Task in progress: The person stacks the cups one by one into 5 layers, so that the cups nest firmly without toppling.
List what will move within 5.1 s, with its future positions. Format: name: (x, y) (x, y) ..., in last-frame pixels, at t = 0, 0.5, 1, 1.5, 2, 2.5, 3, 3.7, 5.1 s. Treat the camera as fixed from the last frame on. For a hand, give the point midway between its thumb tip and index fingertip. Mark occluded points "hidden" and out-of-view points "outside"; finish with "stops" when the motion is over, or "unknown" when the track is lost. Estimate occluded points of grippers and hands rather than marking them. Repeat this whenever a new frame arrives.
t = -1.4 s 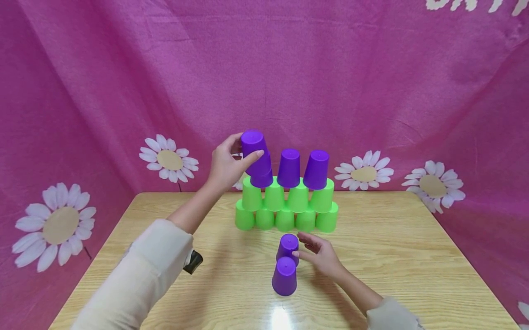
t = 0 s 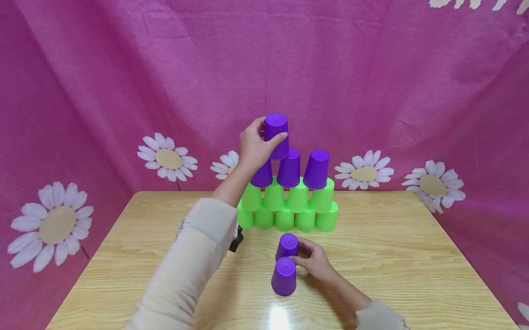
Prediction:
purple plastic cup: (288, 247) (288, 248) (288, 248) (288, 248) (288, 248) (290, 245) (296, 239) (305, 231) (315, 202)
left hand: (279, 127) (278, 127) (278, 127) (279, 127) (276, 126) (259, 130) (249, 148) (253, 180) (281, 247)
right hand: (292, 246) (292, 245) (293, 245) (294, 246) (293, 246) (295, 241) (300, 233) (309, 225) (318, 200)

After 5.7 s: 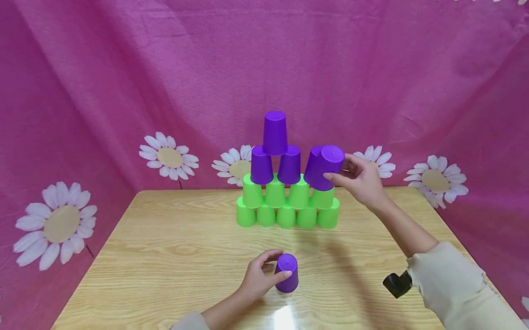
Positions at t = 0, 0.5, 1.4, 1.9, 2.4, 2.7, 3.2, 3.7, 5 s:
purple plastic cup: (326, 169) (330, 149) (314, 135) (307, 132) stops
purple plastic cup: (287, 273) (286, 273) (286, 272) (285, 268) (285, 258) (282, 246) (275, 214) (271, 193) (274, 132)
left hand: (289, 257) (289, 264) (289, 265) (287, 262) (288, 252) (285, 241) (278, 211) (272, 192) (276, 134)
right hand: (329, 169) (332, 148) (317, 134) (311, 130) (310, 132) stops

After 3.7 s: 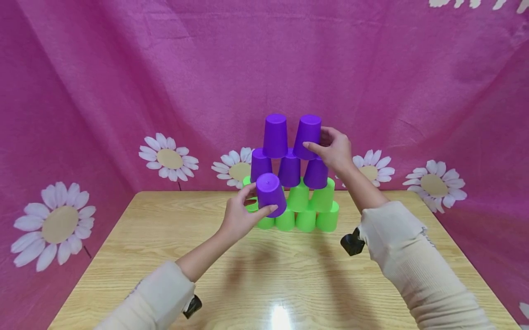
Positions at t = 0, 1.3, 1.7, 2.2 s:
purple plastic cup: (271, 195) (275, 135) (279, 113) (289, 103)
left hand: (272, 194) (277, 137) (280, 115) (290, 105)

